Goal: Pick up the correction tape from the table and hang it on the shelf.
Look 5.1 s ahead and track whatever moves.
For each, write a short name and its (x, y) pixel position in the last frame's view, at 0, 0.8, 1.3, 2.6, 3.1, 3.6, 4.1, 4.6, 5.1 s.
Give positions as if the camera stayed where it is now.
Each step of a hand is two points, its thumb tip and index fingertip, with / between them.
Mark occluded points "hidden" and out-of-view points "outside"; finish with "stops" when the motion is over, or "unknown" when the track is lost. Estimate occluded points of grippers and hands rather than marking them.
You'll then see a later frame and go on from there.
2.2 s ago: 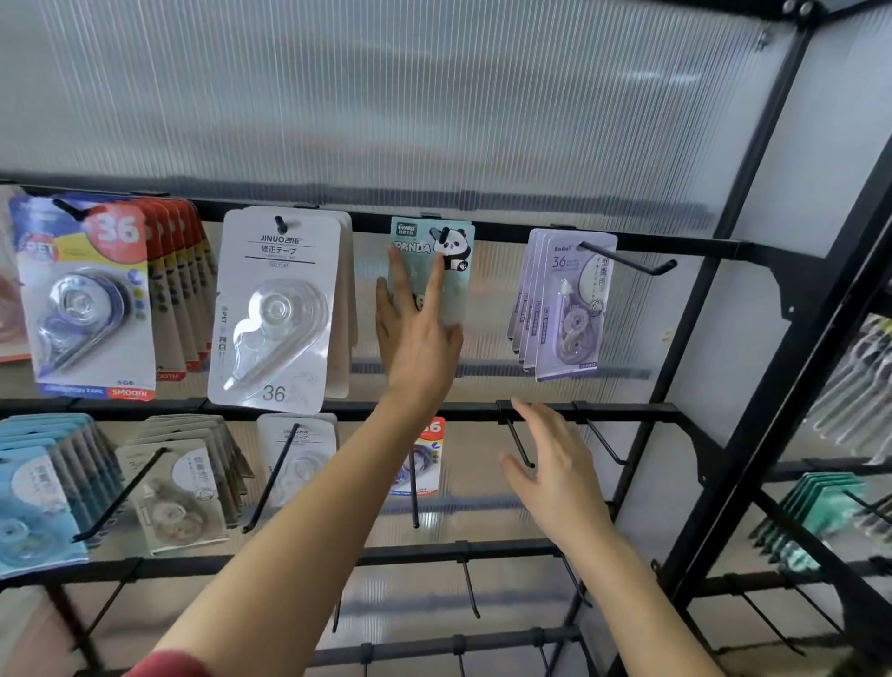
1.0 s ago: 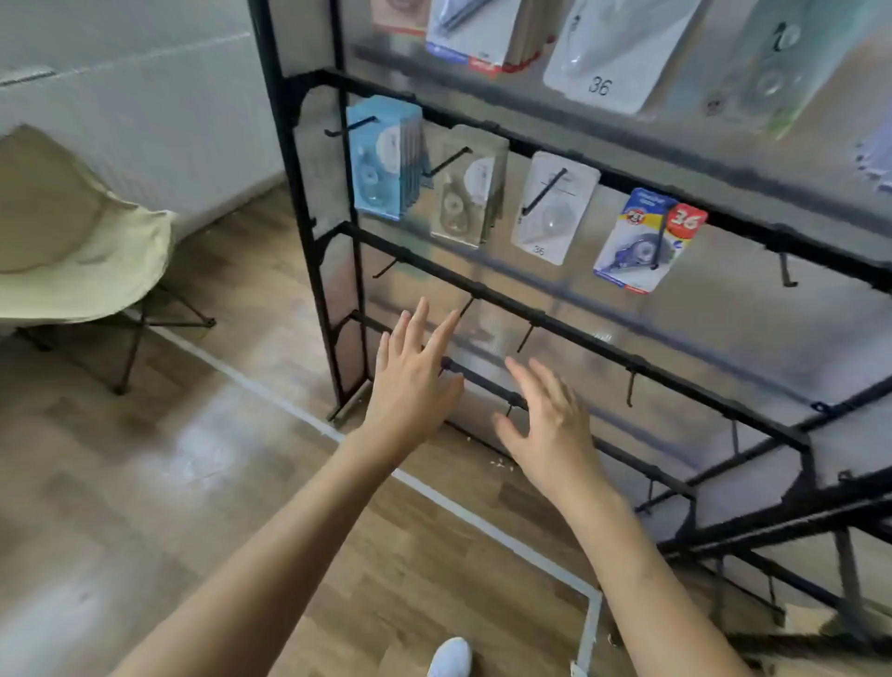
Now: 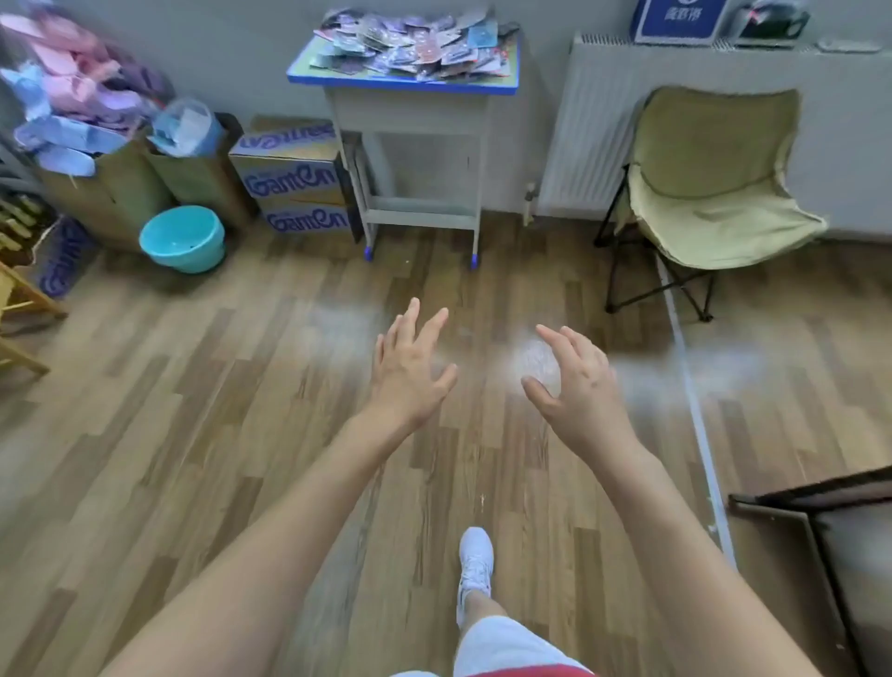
green panda correction tape pack: hidden (345, 37) (345, 37) (347, 61) (343, 46) (361, 33) (407, 45) (461, 117) (472, 260)
gray-brown correction tape pack: hidden (366, 20) (366, 20) (370, 27) (370, 19) (397, 13) (432, 49) (441, 130) (414, 314)
left hand: (452, 358)/(440, 301) (335, 110)/(317, 72) (336, 34)/(323, 10) (370, 71)/(359, 64) (360, 51)/(347, 32) (375, 43)/(368, 22) (407, 55)/(422, 44) (437, 140)/(471, 110) (433, 285)/(488, 255)
right hand: (525, 375)/(539, 324) (384, 110)/(392, 76) (375, 41)/(384, 13) (356, 40)/(372, 29) (363, 31)/(378, 17) (385, 33)/(405, 19) (409, 70)/(439, 59) (415, 147)/(449, 144) (398, 312)/(427, 333)

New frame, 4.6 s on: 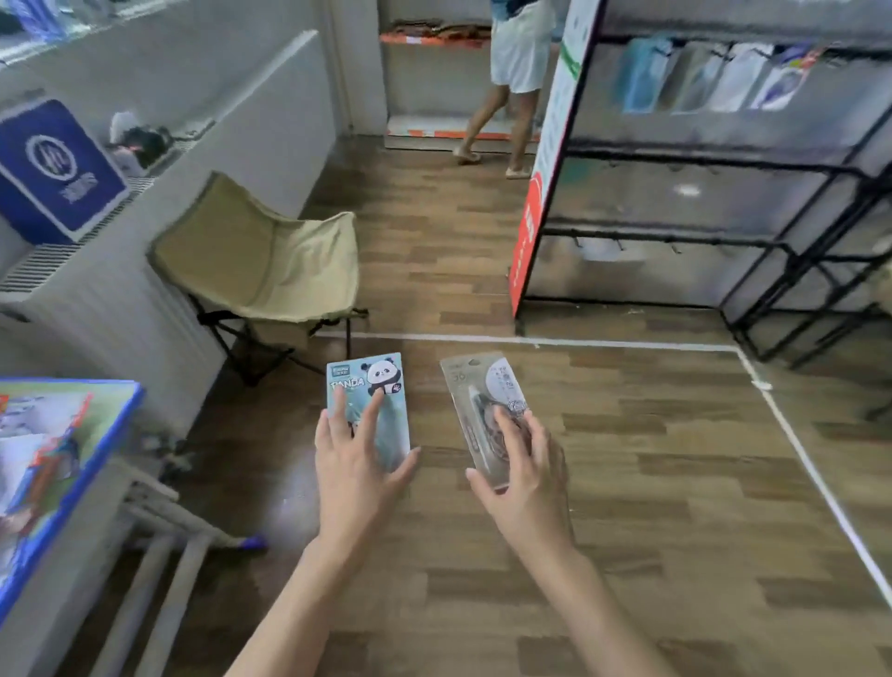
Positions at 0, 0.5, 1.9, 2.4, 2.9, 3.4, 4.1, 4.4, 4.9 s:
green panda correction tape pack: (369, 416) (654, 387) (759, 133) (709, 104) (667, 111) (654, 118) (653, 110) (669, 119) (754, 126)
gray-brown correction tape pack: (489, 416) (806, 410) (854, 120) (796, 94) (738, 80) (724, 93) (702, 78) stops
left hand: (416, 454)/(379, 394) (713, 421)/(684, 359) (803, 137)/(788, 101) (755, 103)/(729, 78) (708, 109)/(686, 82) (693, 116)/(672, 91) (692, 104)/(673, 77) (712, 111)/(689, 92) (791, 133)/(787, 95)
right hand: (462, 479)/(493, 412) (774, 450)/(812, 401) (832, 148)/(857, 120) (783, 114)/(794, 98) (721, 110)/(744, 77) (707, 125)/(729, 89) (696, 107)/(708, 71) (718, 114)/(725, 88) (817, 112)/(835, 87)

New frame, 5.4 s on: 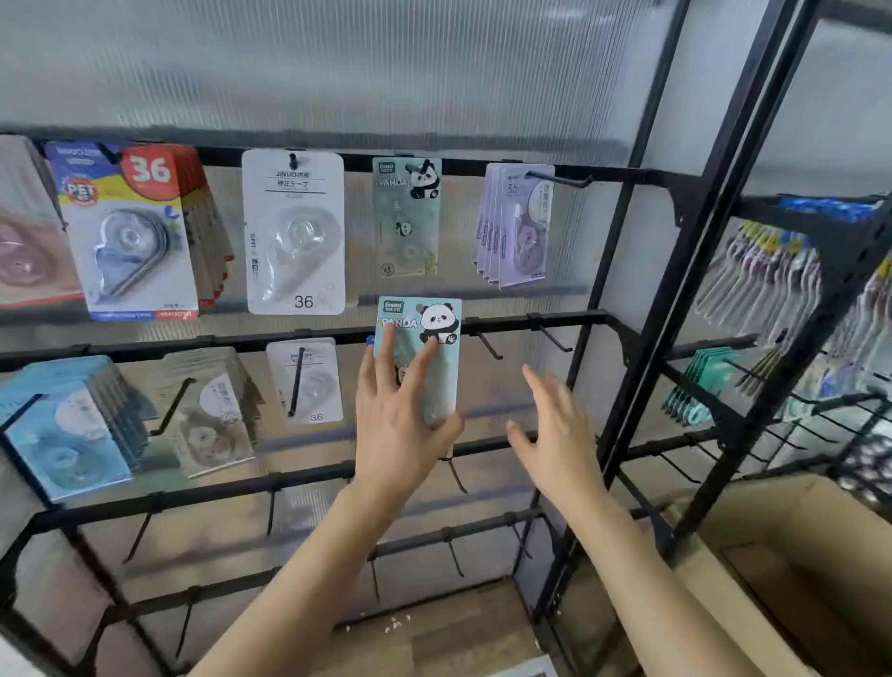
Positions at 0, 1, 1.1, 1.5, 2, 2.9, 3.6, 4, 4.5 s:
green panda correction tape pack: (417, 370) (405, 220) (404, 225) (401, 226) (390, 228) (390, 228) hidden hidden hidden
left hand: (462, 406)/(434, 342) (464, 261)/(440, 191) (463, 267)/(438, 199) (454, 262)/(427, 201) (432, 274)/(412, 212) (210, 666)/(144, 623) unknown
right hand: (508, 420)/(527, 362) (506, 350)/(513, 300) (500, 341)/(507, 291) (487, 338)/(493, 291) (486, 346)/(491, 302) outside/(256, 598) unknown

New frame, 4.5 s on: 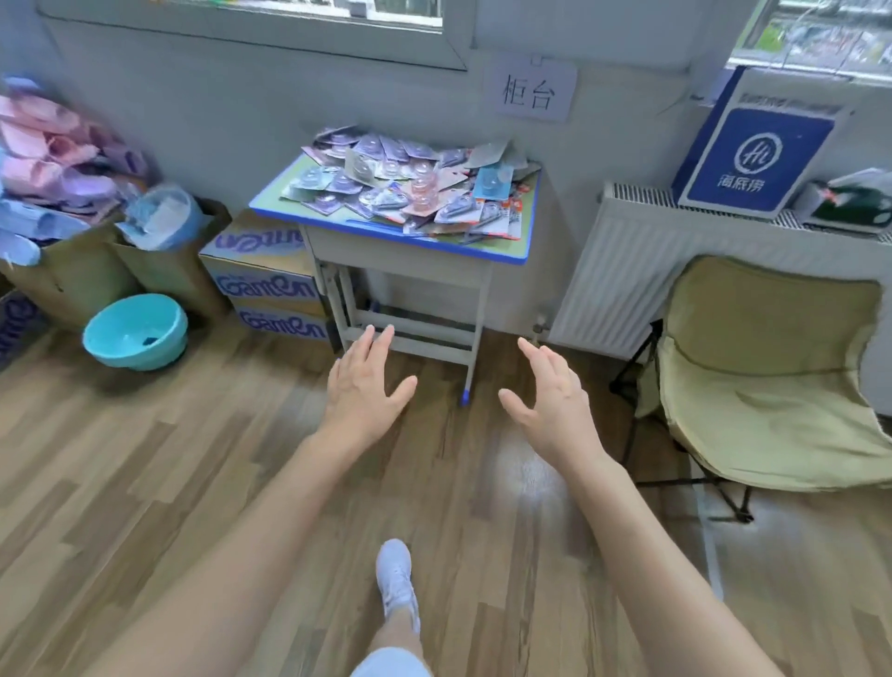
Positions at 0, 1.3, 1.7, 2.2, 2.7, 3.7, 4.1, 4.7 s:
gray-brown correction tape pack: (361, 169) (361, 169) (361, 169) (358, 171) (353, 169) (374, 164) (400, 180) (463, 386)
blue and red 36 correction tape pack: hidden (470, 225) (470, 225) (473, 222) (467, 225) (456, 217) (460, 258) (472, 621)
left hand: (410, 368)/(386, 318) (380, 174)/(369, 157) (384, 173)/(373, 156) (378, 185)/(364, 169) (371, 183)/(363, 157) (385, 186)/(390, 159) (399, 204)/(425, 188) (454, 442)/(522, 406)
right hand: (503, 384)/(521, 333) (439, 203)/(469, 191) (440, 207)/(464, 209) (439, 207)/(463, 206) (427, 218)/(466, 194) (420, 203)/(462, 195) (420, 235)/(470, 235) (421, 539)/(500, 623)

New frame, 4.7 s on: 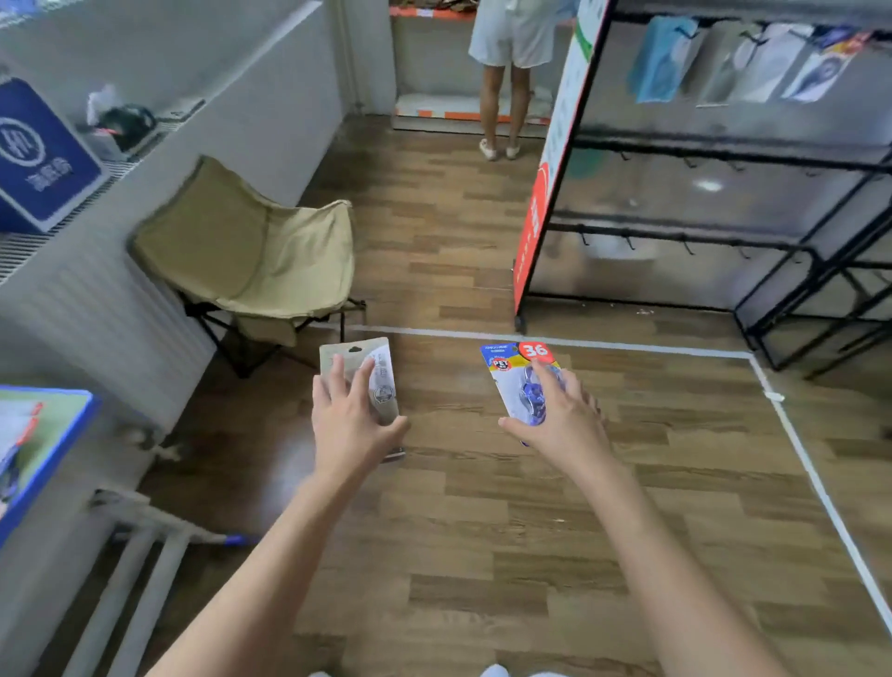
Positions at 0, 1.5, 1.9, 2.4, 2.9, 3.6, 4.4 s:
gray-brown correction tape pack: (361, 394) (748, 135) (766, 83) (755, 68) (732, 66) stops
blue and red 36 correction tape pack: (527, 388) (836, 168) (827, 134) (797, 119) (810, 109) (879, 94) (876, 96)
left hand: (407, 410)/(368, 354) (774, 154)/(757, 117) (787, 105)/(772, 73) (767, 95)/(765, 56) (740, 97)/(746, 52) (822, 70)/(817, 42) (822, 52)/(824, 33)
right hand: (497, 417)/(533, 354) (816, 170)/(861, 141) (811, 138)/(848, 111) (785, 126)/(814, 98) (798, 118)/(828, 89) (851, 111)/outside (853, 111)/outside

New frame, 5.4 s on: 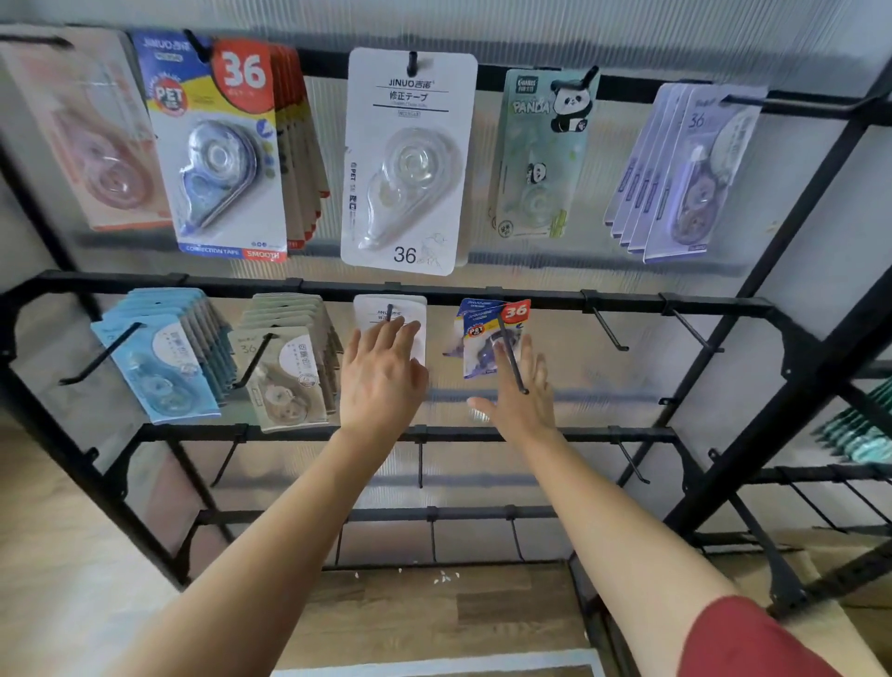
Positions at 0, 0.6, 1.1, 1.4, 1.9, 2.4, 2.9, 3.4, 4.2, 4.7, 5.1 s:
left hand: (409, 365)/(408, 329) (413, 360)/(412, 319) (364, 539)/(370, 457) outside/(223, 675) outside unknown
right hand: (467, 393)/(500, 335) (477, 440)/(494, 382) (458, 597)/(486, 508) outside outside unknown

